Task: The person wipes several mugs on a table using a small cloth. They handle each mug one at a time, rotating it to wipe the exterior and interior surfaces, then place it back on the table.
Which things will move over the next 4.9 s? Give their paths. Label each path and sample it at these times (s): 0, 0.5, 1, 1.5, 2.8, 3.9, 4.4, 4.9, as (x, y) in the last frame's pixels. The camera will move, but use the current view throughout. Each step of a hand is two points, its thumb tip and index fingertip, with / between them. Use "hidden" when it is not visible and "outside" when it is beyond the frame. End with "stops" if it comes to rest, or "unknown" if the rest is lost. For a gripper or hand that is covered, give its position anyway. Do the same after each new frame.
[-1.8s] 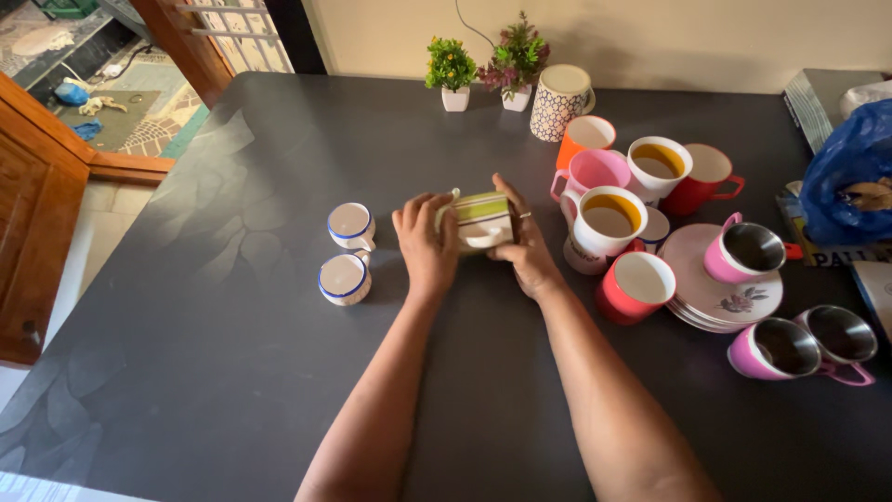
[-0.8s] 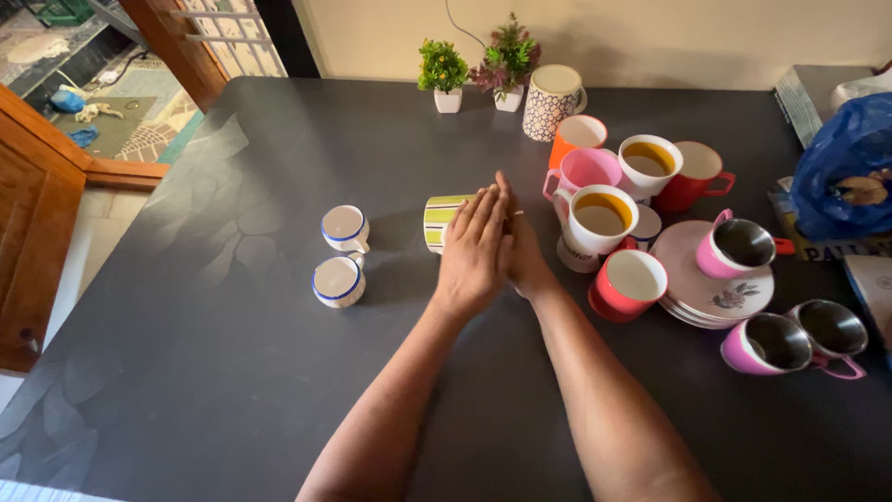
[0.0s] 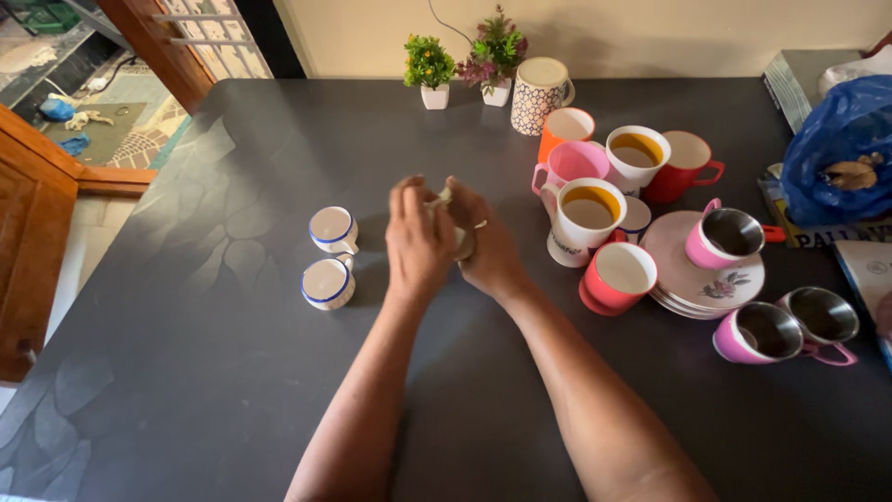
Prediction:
green striped mug: (454, 226) (454, 233) (444, 234) (427, 221) (488, 234) (499, 224) (485, 233) (491, 239)
left hand: (438, 205)/(428, 188) (441, 210)/(450, 199) (403, 196)/(420, 199) (406, 217)/(424, 204) (484, 238)/(498, 227) (492, 267)/(509, 239) (491, 274)/(509, 235) (511, 254)/(506, 216)
right hand: (449, 237)/(453, 182) (453, 239)/(457, 197) (454, 236)/(461, 210) (446, 252)/(454, 198) (511, 201)/(503, 193) (536, 191)/(517, 186) (515, 200)/(491, 193) (522, 206)/(495, 198)

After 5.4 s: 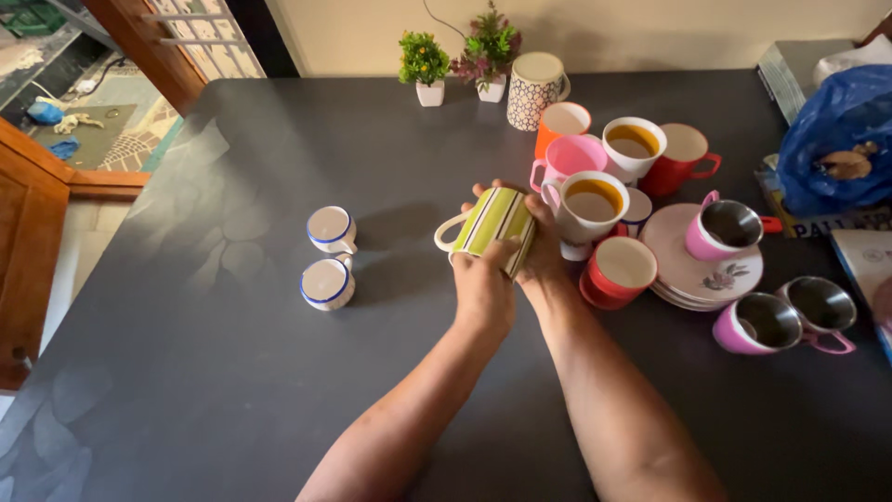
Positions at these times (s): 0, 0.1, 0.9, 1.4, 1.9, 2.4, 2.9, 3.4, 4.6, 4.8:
green striped mug: (493, 229) (500, 231) (465, 229) (468, 227) (499, 197) (506, 180) stops
white mug with black honeycomb pattern: (535, 91) (535, 91) (535, 91) (535, 91) (535, 91) (535, 91) (519, 115) (514, 100) (463, 224) (477, 235)
small pale green cloth: hidden hidden hidden hidden (447, 228) (468, 230) (452, 221) (451, 209) (422, 214) (435, 211)
left hand: (512, 238)/(506, 210) (536, 260)/(514, 215) (496, 255)/(471, 253) (488, 268)/(479, 244) (452, 229)/(451, 213) (475, 238)/(469, 211) (456, 222)/(450, 213) (454, 210)/(454, 202) (401, 207)/(433, 199) (426, 215)/(442, 229)
right hand: (534, 196)/(498, 188) (536, 193)/(500, 188) (503, 209)/(486, 188) (489, 271)/(474, 203) (481, 226)/(542, 167) (476, 237)/(485, 237) (513, 131)/(536, 70) (502, 111)/(529, 50) (456, 236)/(492, 197) (476, 240)/(498, 209)

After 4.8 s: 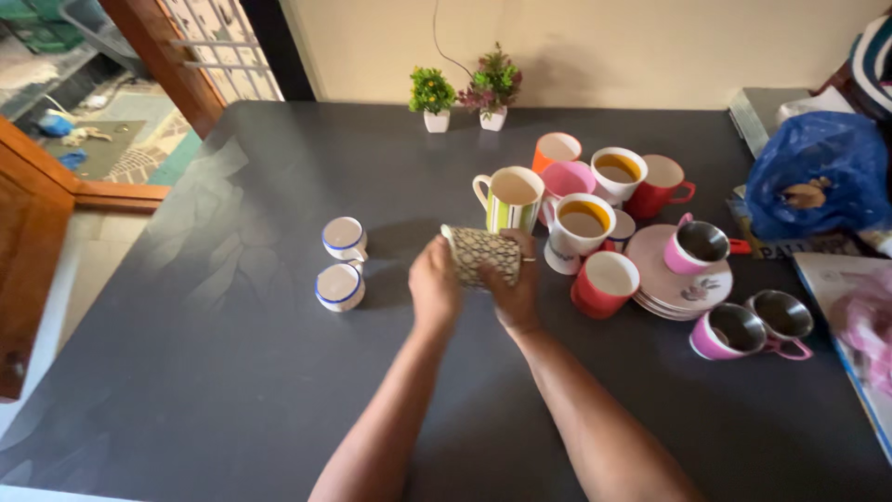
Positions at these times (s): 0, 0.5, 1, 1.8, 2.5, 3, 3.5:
white mug with black honeycomb pattern: (485, 258) (484, 276) (491, 274) (511, 269) (503, 274) (501, 281) (506, 274)
small pale green cloth: (447, 236) (444, 271) (473, 279) (526, 294) hidden hidden hidden
left hand: (440, 239)/(452, 252) (457, 277)/(464, 271) (491, 268)/(478, 275) (528, 306)/(516, 277) (481, 304)/(500, 263) (492, 318)/(505, 303) (513, 316)/(516, 262)
right hand: (485, 262)/(504, 235) (512, 256)/(484, 243) (524, 250)/(493, 239) (542, 241)/(507, 236) (534, 244)/(501, 238) stops

